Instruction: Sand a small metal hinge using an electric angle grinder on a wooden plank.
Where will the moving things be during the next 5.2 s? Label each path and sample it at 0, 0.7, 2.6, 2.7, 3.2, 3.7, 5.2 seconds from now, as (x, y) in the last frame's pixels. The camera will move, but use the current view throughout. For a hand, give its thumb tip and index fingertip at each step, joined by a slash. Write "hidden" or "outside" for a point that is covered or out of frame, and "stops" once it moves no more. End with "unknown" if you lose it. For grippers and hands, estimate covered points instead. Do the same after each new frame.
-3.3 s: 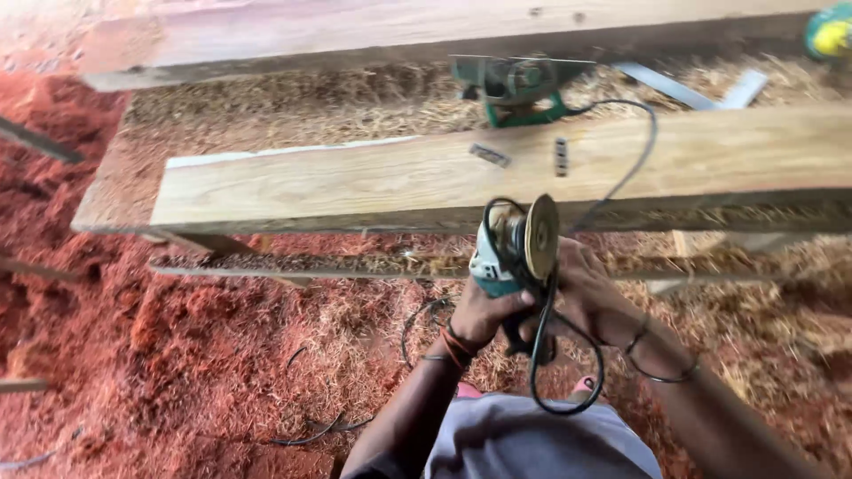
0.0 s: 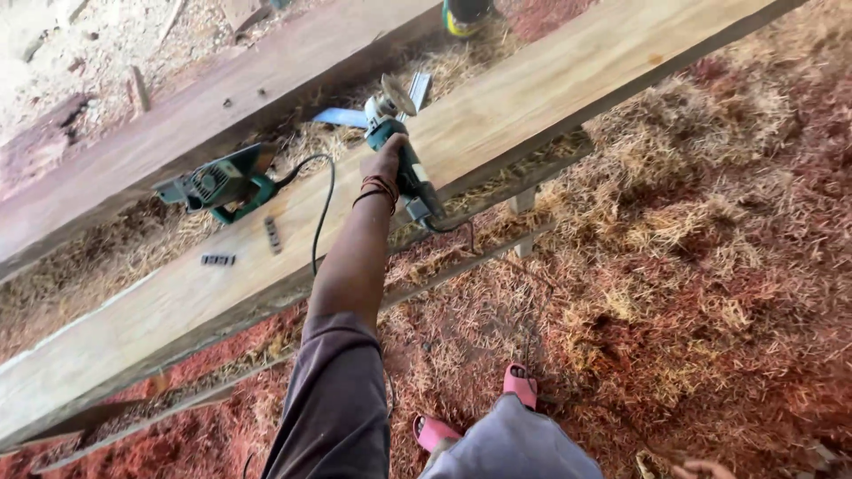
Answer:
green electric angle grinder: (397, 149) (410, 180) hidden hidden hidden hidden (598, 25)
white power plug: hidden (605, 373) (432, 324) (434, 324) (444, 316) (416, 301) hidden
left hand: (401, 138)/(398, 153) (404, 172)/(404, 194) (384, 316)/(386, 318) (383, 314)/(385, 316) (374, 305)/(373, 307) (377, 312)/(372, 312) unknown
right hand: (685, 478)/(670, 449) (644, 402)/(619, 384) (434, 325)/(434, 322) (436, 324)/(436, 322) (446, 319)/(448, 316) (420, 306)/(420, 303) unknown

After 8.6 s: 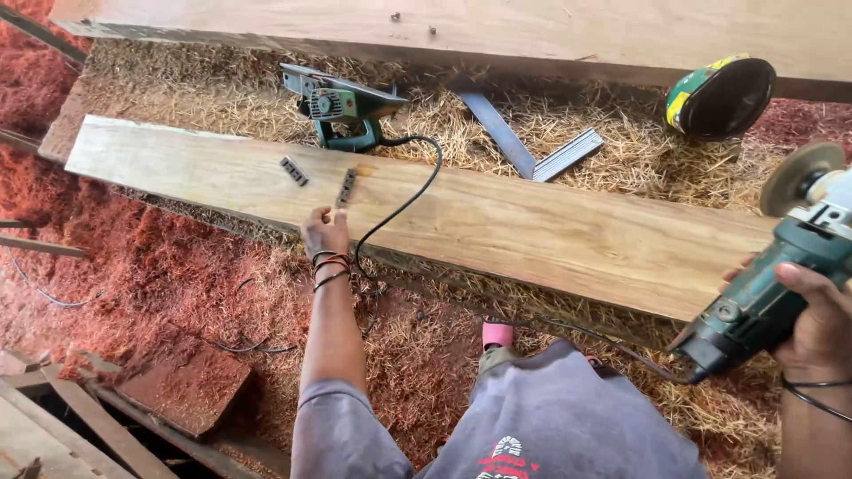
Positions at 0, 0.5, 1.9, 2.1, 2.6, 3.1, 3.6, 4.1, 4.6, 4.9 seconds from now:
green electric angle grinder: (785, 269) (837, 293) (819, 344) (827, 347) (830, 351) (851, 359) (796, 398) (741, 379) (715, 367) (716, 368)
small slotted metal hinge: (346, 188) (386, 180) (689, 234) (694, 216) (712, 213) (688, 281) (656, 277) (647, 290) (636, 291) (638, 290)
left hand: (338, 212)/(328, 209) (355, 203)/(351, 204) (602, 249)/(598, 244) (613, 225)/(607, 218) (651, 242)/(653, 237) (623, 316)/(633, 313) (619, 314)/(621, 326) (623, 312)/(625, 326) (622, 308)/(622, 317) (623, 305)/(622, 313)
right hand: (783, 276)/(775, 238) (832, 296)/(827, 259) (787, 357)/(807, 327) (795, 357)/(819, 329) (790, 360)/(816, 334) (807, 371)/(831, 337) (749, 403)/(783, 374) (709, 389)/(751, 357) (689, 380)/(722, 350) (690, 381)/(725, 350)

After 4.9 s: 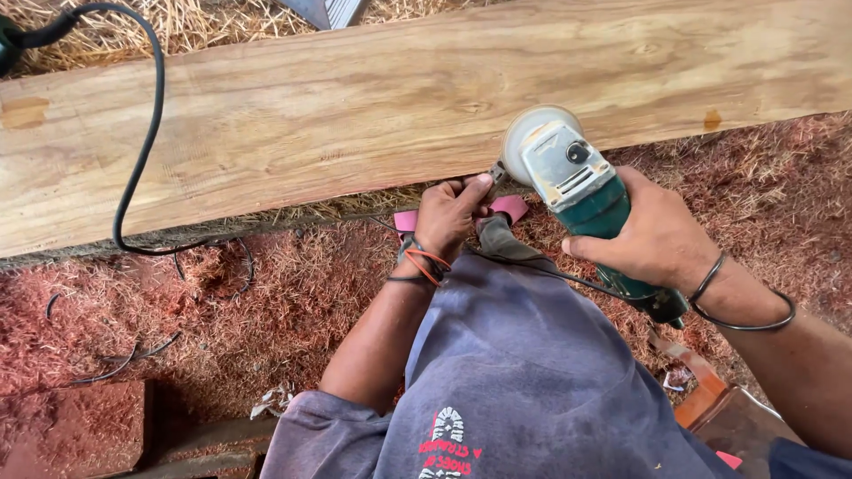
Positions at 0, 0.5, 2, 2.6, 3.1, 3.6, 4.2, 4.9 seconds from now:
green electric angle grinder: (591, 206) (588, 205) (579, 210) (582, 201) (596, 186) (608, 172) (584, 204) (587, 196)
right hand: (578, 249)/(600, 192) (577, 248)/(599, 189) (566, 256)/(586, 191) (569, 245)/(587, 185) (580, 231)/(597, 176) (591, 216)/(609, 164) (570, 248)/(587, 189) (572, 238)/(585, 186)

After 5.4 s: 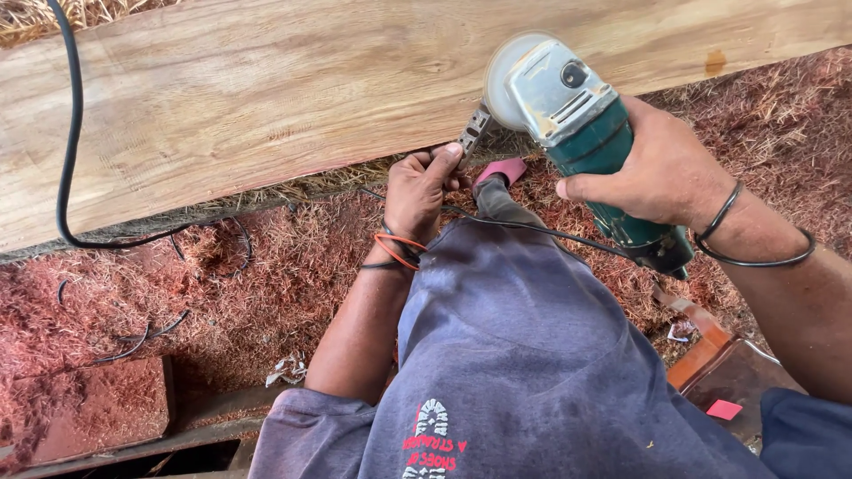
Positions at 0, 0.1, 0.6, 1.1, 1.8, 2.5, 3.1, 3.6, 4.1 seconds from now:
green electric angle grinder: (592, 140) (593, 139) (598, 131) (608, 125) (564, 169) (588, 138) (566, 164) (575, 152) (592, 134)
small slotted metal hinge: (474, 128) (474, 128) (477, 125) (478, 124) (462, 142) (473, 129) (464, 140) (468, 135) (475, 128)
right hand: (574, 192)/(585, 135) (574, 190)/(588, 132) (578, 185)/(590, 124) (586, 177)/(601, 121) (554, 216)/(568, 152) (570, 189)/(581, 129) (556, 212)/(568, 147) (561, 202)/(575, 142) (575, 185)/(588, 124)

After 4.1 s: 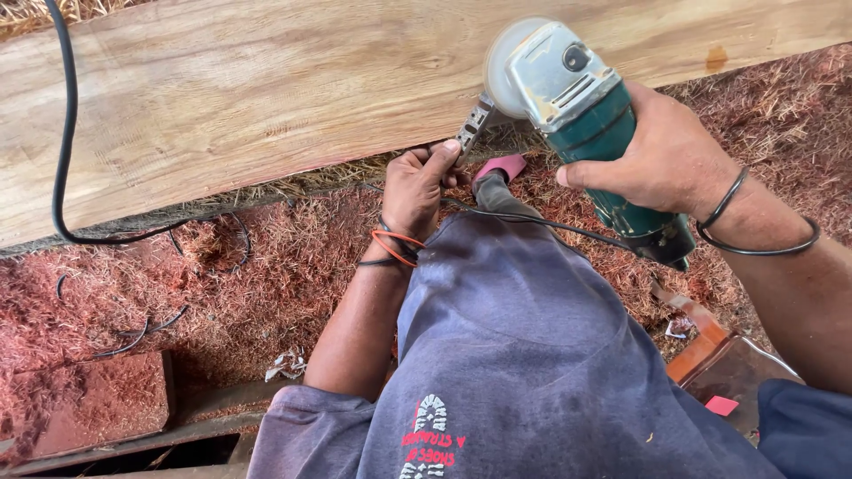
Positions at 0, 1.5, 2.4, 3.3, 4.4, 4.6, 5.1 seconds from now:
green electric angle grinder: (592, 128) (565, 156) (589, 125) (563, 158) (591, 120) (603, 114) (555, 166)
small slotted metal hinge: (474, 124) (462, 135) (473, 122) (461, 135) (473, 121) (472, 121) (457, 139)
right hand: (575, 180)/(587, 118) (552, 208)/(565, 144) (572, 177)/(585, 113) (551, 209)/(564, 144) (571, 174)/(588, 112) (580, 172)/(595, 109) (547, 213)/(561, 146)

